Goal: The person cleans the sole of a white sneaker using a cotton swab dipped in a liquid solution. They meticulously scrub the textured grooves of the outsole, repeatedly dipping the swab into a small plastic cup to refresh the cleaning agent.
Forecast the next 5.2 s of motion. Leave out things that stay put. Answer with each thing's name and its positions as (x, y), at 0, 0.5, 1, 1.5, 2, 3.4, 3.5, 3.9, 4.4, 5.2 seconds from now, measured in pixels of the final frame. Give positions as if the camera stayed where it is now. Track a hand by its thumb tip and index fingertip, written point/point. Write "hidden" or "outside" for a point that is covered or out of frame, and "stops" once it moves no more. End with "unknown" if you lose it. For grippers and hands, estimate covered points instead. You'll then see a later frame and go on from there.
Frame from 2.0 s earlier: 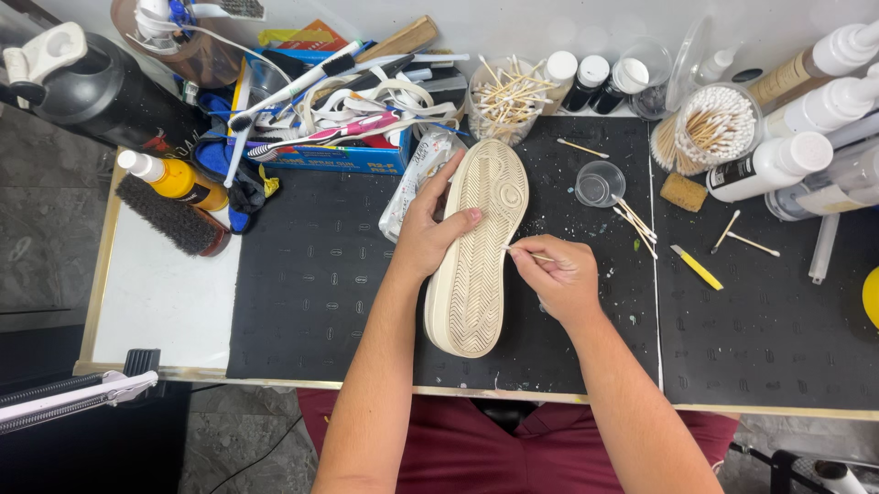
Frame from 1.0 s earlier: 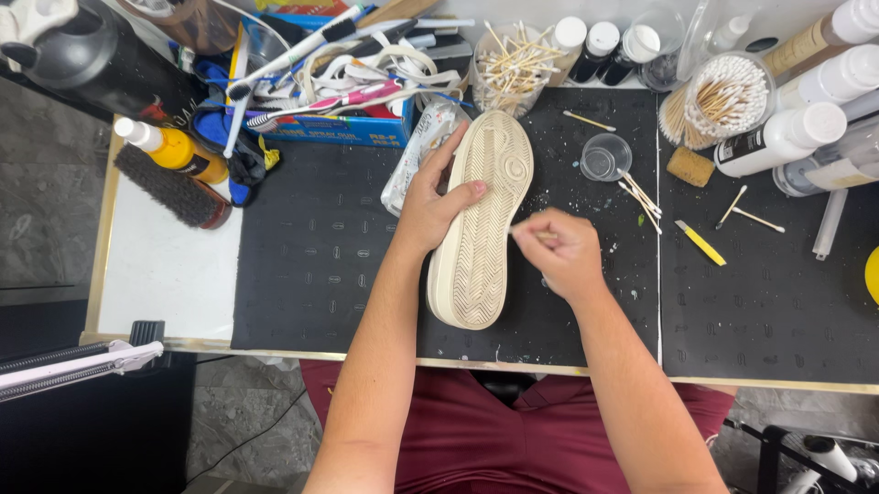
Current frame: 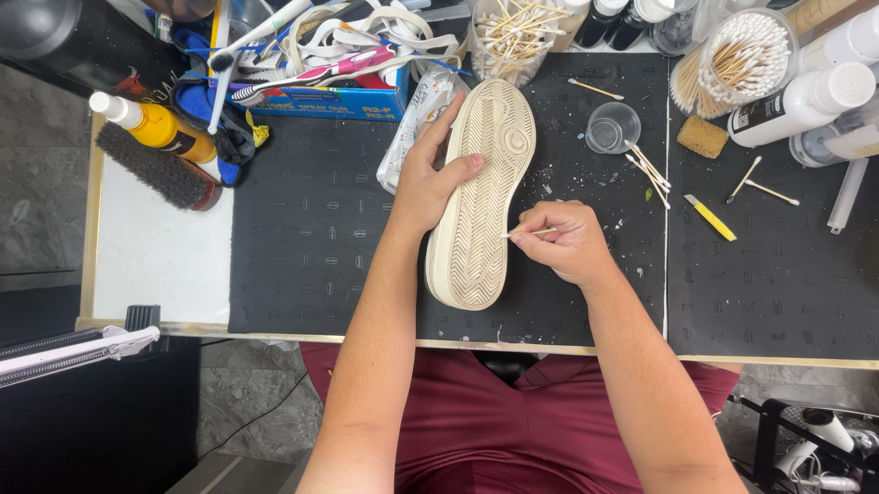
wooden cotton swab: (532, 232) (531, 233) (642, 139) (637, 133) (538, 204) (534, 224) (536, 233) (535, 232) (536, 222) (537, 233)
right hand: (518, 235)/(520, 236) (515, 236)/(518, 238) (629, 139)/(638, 144) (629, 134)/(636, 133) (527, 206)/(521, 201) (520, 232)/(524, 231) (520, 237)/(525, 236) (518, 234)/(526, 234) (520, 228)/(527, 231) (524, 228)/(527, 229)

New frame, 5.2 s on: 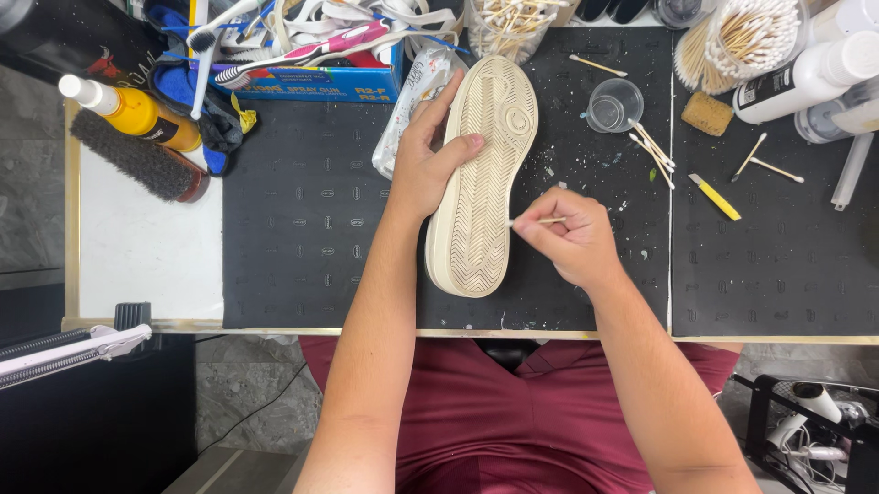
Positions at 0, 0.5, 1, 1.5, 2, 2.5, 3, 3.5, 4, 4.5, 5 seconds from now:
white sneaker: (479, 176) (481, 180) (446, 134) (444, 137) (445, 136) (451, 130) (465, 125) (462, 126) (460, 127) (461, 125) (462, 119)
wooden cotton swab: (650, 151) (653, 159) (656, 167) (650, 176) (683, 158) (642, 121) (635, 128) (600, 150) (551, 161) (540, 163) (538, 175)
left hand: (479, 143)/(460, 75) (478, 144)/(462, 78) (418, 138)/(411, 81) (407, 127)/(436, 84) (380, 116)/(434, 83) (385, 110)/(454, 81) (419, 128)/(449, 76) (419, 119)/(479, 91) (421, 113)/(477, 88) (425, 112)/(473, 89) (428, 112)/(463, 82)
right hand: (526, 216)/(528, 217) (599, 41)/outside (656, 184)/(673, 173) (656, 195)/(656, 179) (679, 160)/(689, 156) (638, 129)/(639, 119) (629, 136)/(635, 130) (594, 151)/(594, 146) (535, 171)/(537, 167) (529, 172)/(531, 166) (528, 181)/(532, 178)

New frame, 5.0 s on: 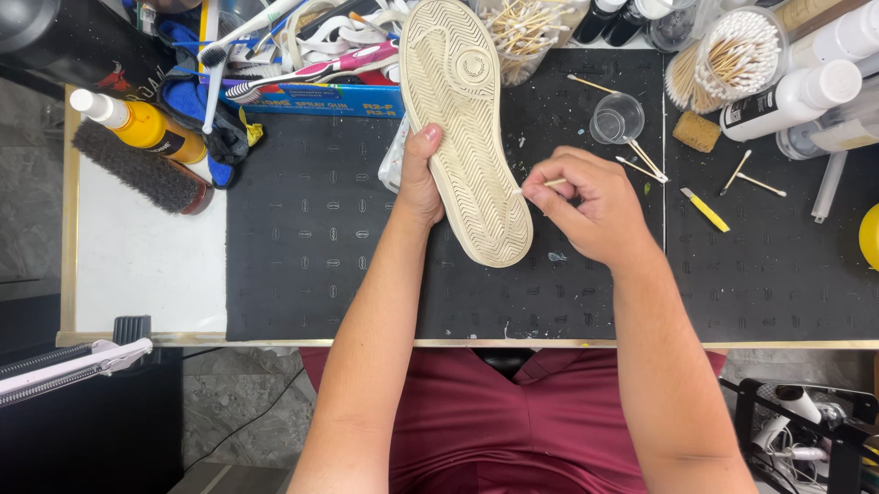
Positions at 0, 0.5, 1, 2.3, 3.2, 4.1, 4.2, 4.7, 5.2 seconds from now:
wooden cotton swab: (541, 187) (548, 197) (536, 177) (550, 210) (626, 138) (551, 192) (545, 180) (544, 195) (556, 221)
right hand: (531, 193)/(534, 190) (533, 200)/(537, 196) (526, 187)/(530, 183) (540, 214)/(541, 210) (616, 142)/(620, 138) (537, 195)/(537, 192) (533, 187)/(532, 183) (534, 200)/(534, 199) (543, 218)/(543, 218)

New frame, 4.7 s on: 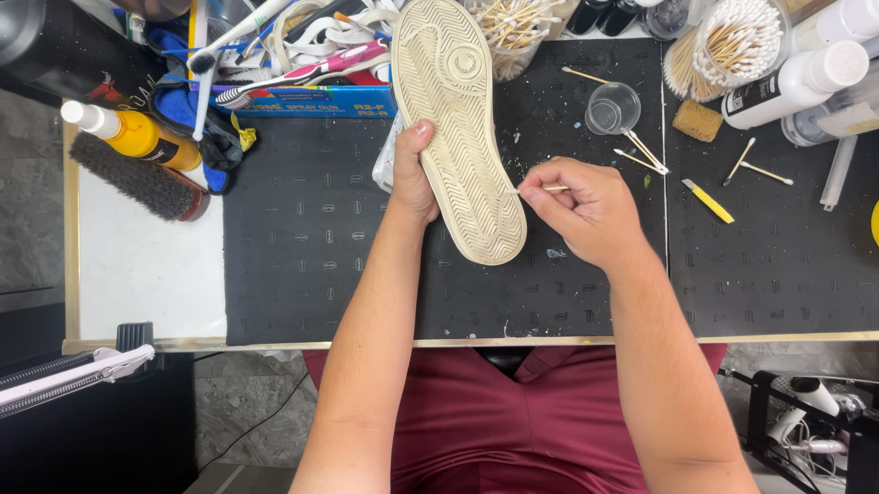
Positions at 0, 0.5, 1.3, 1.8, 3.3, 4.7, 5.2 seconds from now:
wooden cotton swab: (540, 189) (553, 216) (556, 230) (556, 213) (549, 201) (537, 177) (534, 172)
right hand: (530, 195)/(530, 193) (539, 213)/(539, 213) (544, 227)/(543, 227) (542, 214)/(539, 214) (534, 206)/(534, 206) (520, 179)/(521, 182) (516, 173)/(519, 176)

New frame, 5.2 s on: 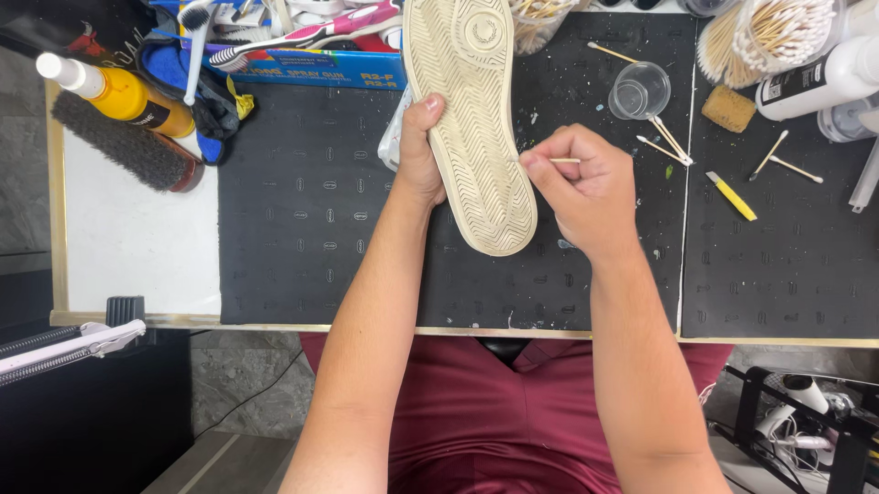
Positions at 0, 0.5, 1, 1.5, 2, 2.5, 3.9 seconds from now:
white sneaker: (470, 114) (468, 115) (418, 131) (407, 170) (428, 182) (422, 173) (440, 153)
wooden cotton swab: (551, 161) (566, 220) (643, 207) (613, 208) (670, 118) (651, 113) (554, 130)
left hand: (435, 101)/(477, 75) (434, 106)/(481, 79) (396, 168)/(396, 100) (375, 168)/(276, 150) (470, 265)/(464, 158) (465, 227)/(472, 147) (516, 225)/(496, 129)
right hand: (532, 160)/(535, 163) (548, 222)/(557, 214) (647, 205)/(656, 206) (611, 211)/(627, 201) (666, 119)/(671, 120) (647, 116)/(647, 111) (559, 134)/(554, 133)

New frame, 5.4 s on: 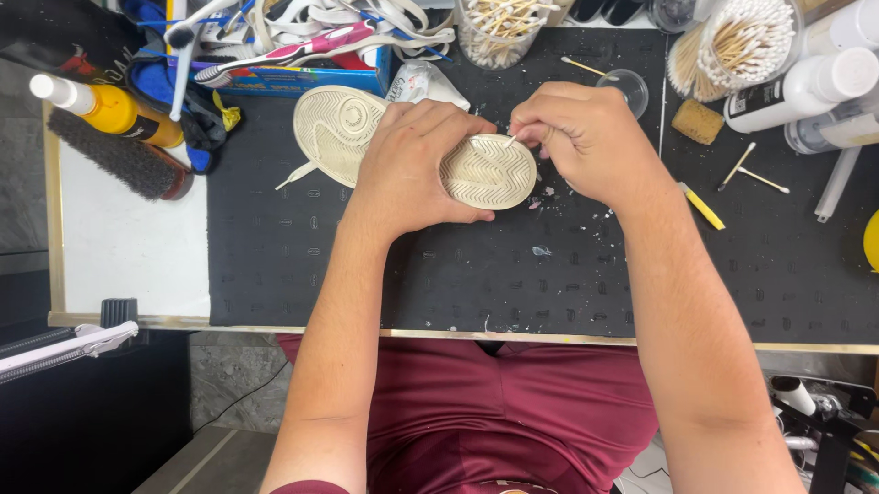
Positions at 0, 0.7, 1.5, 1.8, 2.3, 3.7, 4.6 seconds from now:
wooden cotton swab: (522, 132) (525, 130) (637, 115) (626, 120) (579, 106) (525, 126) (535, 138)
right hand: (531, 130)/(520, 128) (544, 129)/(524, 122) (625, 117)/(630, 114) (623, 115)/(628, 117) (569, 115)/(573, 110) (522, 123)/(520, 120) (527, 134)/(527, 132)

